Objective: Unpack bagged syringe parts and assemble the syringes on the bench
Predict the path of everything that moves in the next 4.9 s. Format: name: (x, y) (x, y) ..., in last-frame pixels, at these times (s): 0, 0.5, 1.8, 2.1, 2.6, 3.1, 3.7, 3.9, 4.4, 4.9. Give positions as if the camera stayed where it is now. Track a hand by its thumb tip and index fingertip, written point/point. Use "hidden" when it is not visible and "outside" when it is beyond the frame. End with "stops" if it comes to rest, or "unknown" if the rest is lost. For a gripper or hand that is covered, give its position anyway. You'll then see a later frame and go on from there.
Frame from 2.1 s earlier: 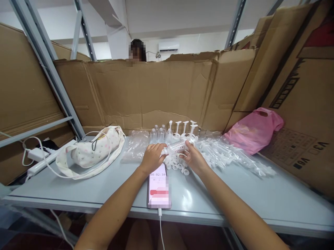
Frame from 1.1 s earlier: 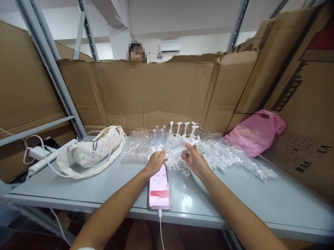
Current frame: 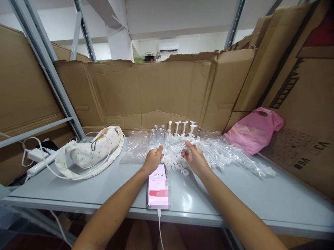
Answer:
clear syringe barrel: (176, 147) (176, 146) (177, 144) (177, 143) (179, 143) (180, 142) (173, 148) (172, 148) (168, 143) (171, 133)
white syringe plunger: (193, 143) (193, 144) (194, 143) (194, 142) (196, 142) (198, 142) (188, 144) (186, 145) (189, 141) (216, 138)
white syringe cap: (165, 151) (164, 148) (163, 146) (162, 145) (161, 147) (158, 150) hidden hidden hidden hidden
left hand: (163, 147)/(161, 159) (163, 148)/(162, 154) (164, 148)/(163, 149) (163, 147)/(163, 147) (160, 145)/(162, 150) (163, 150)/(163, 145) (168, 153)/(167, 150) (167, 150)/(168, 149) (163, 145)/(162, 139) (166, 136)/(164, 132)
right hand: (187, 141)/(187, 145) (186, 142)/(187, 145) (188, 141)/(189, 143) (188, 141)/(188, 144) (189, 140)/(190, 143) (190, 140)/(190, 142) (184, 143)/(179, 143) (184, 143)/(179, 142) (197, 137)/(191, 137) (224, 132)/(215, 135)

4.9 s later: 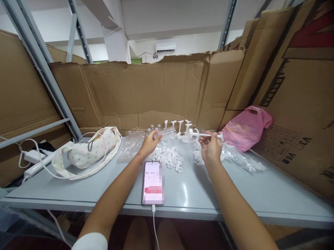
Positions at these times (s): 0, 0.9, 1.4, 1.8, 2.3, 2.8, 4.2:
white syringe plunger: (205, 135) (199, 135) (185, 137) (178, 133) stops
clear plastic bag: hidden hidden hidden (206, 145) hidden hidden (169, 160)
left hand: (161, 136)/(160, 131) (172, 136)/(174, 129) (156, 151)/(158, 151) (153, 150)/(155, 152) (153, 150)/(155, 153) (154, 149)/(155, 151) (162, 166)/(166, 160)
right hand: (215, 130)/(207, 133) (197, 133)/(197, 137) (185, 134)/(184, 135) (182, 132)/(180, 133) unknown

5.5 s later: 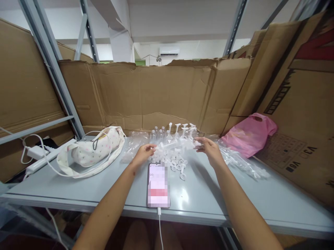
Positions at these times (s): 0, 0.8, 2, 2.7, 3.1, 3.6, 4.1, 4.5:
clear plastic bag: (178, 144) (188, 137) (225, 135) (209, 135) (181, 141) (179, 151) (180, 194) (178, 182)
left hand: (157, 149)/(157, 147) (155, 149)/(155, 147) (154, 148)/(154, 146) (166, 158)/(164, 147) (142, 138)/(164, 143) (142, 137)/(164, 146) (164, 150)/(165, 155) (155, 143)/(158, 145)
right hand: (201, 137)/(196, 138) (210, 137)/(211, 138) (249, 141)/(258, 141) (227, 139)/(233, 139) (200, 141)/(202, 140) (196, 142)/(199, 141) (179, 151)/(180, 150) (178, 154)/(179, 155)

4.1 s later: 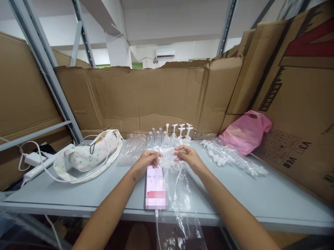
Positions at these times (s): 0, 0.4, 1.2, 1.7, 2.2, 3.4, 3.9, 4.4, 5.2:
clear plastic bag: (176, 194) (174, 182) (171, 142) (173, 136) (168, 129) (135, 148) stops
clear syringe barrel: (166, 150) (166, 150) (166, 150) (166, 150) (166, 150) (166, 150) (166, 150) (169, 148) (184, 142)
white syringe plunger: hidden hidden hidden hidden hidden hidden hidden (187, 148) (203, 139)
white syringe cap: hidden hidden hidden hidden hidden hidden hidden (158, 148) (173, 145)
left hand: (160, 152)/(162, 156) (152, 145)/(155, 147) (161, 154)/(162, 155) (156, 154)/(152, 137) (159, 151)/(158, 148) (125, 157)/(122, 151) (154, 154)/(152, 147) (161, 152)/(161, 146) (173, 153)/(171, 144)
right hand: (176, 151)/(177, 150) (174, 155)/(176, 155) (181, 146)/(179, 146) (180, 149)/(179, 149) (173, 155)/(172, 148) (178, 151)/(176, 150) (178, 151)/(176, 151) (179, 152)/(176, 145) (187, 144)/(190, 143)

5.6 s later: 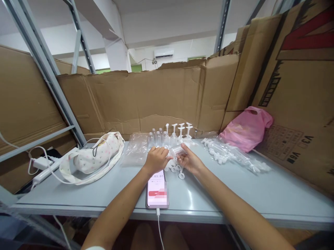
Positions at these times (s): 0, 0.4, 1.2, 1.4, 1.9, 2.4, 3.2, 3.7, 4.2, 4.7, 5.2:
clear syringe barrel: (177, 151) (174, 147) (174, 149) (174, 148) (178, 147) (174, 153) (165, 146) (164, 147) (167, 149) (166, 150) (169, 147)
white syringe plunger: (190, 145) (191, 142) (190, 144) (189, 144) (191, 144) (181, 148) (203, 139) (195, 135) (192, 132) stops
white syringe cap: (168, 147) (164, 150) (164, 153) (162, 152) (162, 152) hidden hidden hidden hidden hidden hidden
left hand: (173, 158)/(167, 157) (160, 147)/(165, 162) (166, 153)/(165, 155) (161, 147)/(163, 159) (166, 154)/(165, 147) (173, 160)/(171, 150) (164, 153)/(160, 143) (163, 153)/(160, 145) (164, 155)/(164, 146) (164, 155)/(165, 146) (166, 154)/(162, 141)
right hand: (181, 144)/(180, 149) (181, 147)/(178, 146) (181, 146)/(180, 146) (182, 145)/(181, 145) (184, 143)/(184, 144) (183, 143)/(179, 150) (213, 127)/(205, 133) (196, 133)/(196, 135) (196, 136)/(197, 137) (194, 138)/(196, 138) (175, 155)/(170, 148)

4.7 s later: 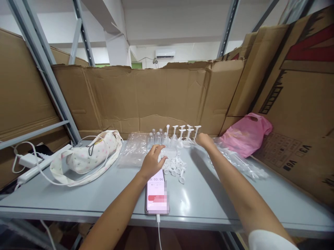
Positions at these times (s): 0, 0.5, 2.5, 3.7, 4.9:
bagged syringe: hidden (226, 156) (229, 141) (168, 152) (177, 157)
left hand: (165, 157)/(166, 147) (168, 156)/(164, 142) (166, 158)/(170, 157) (153, 149)/(153, 141) (172, 170)/(173, 147)
right hand: (194, 141)/(195, 140) (177, 158)/(172, 150) (237, 132)/(235, 132) (185, 147)/(182, 148) (183, 149)/(178, 149)

